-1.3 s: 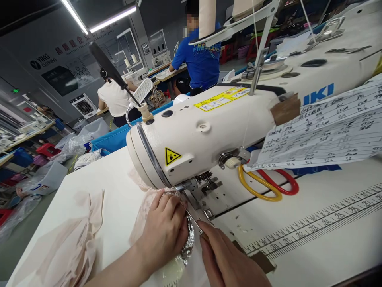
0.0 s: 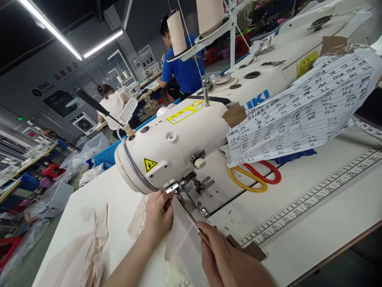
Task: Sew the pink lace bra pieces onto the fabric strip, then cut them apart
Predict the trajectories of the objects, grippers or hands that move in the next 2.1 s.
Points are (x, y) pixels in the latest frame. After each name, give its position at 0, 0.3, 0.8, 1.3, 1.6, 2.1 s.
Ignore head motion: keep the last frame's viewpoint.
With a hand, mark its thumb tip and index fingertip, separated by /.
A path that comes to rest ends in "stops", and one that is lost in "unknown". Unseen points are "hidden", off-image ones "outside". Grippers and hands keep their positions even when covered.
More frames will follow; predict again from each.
wooden-handled awl: (199, 231) (194, 217) (191, 213) stops
right hand: (209, 239)/(196, 223) (208, 231)/(195, 215) (205, 227)/(195, 213) (207, 226)/(195, 212) stops

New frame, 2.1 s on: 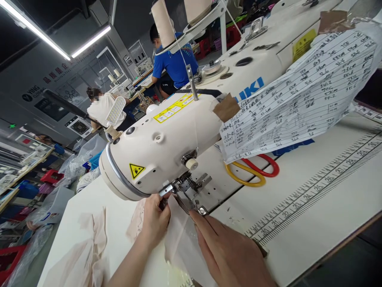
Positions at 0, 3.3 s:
wooden-handled awl: (188, 213) (200, 242)
pink lace bra piece with sheer strip: (169, 231) (149, 210)
left hand: (166, 202)/(172, 201) (184, 235)/(186, 209)
right hand: (205, 225)/(191, 213) (218, 251)/(203, 241)

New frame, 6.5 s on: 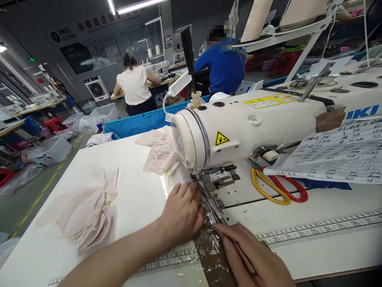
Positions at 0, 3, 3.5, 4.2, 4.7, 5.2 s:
wooden-handled awl: (230, 239) hidden hidden (130, 233) (113, 217) (109, 248)
pink lace bra piece with sheer strip: (164, 155) (156, 147) stops
pink lace bra piece with cups: (85, 211) (88, 255) (98, 260) (89, 234) (91, 234) (79, 238)
left hand: (203, 209)/(201, 190) outside (75, 214)/(71, 227) (18, 204)/(40, 192) (1, 228)/(18, 214) outside

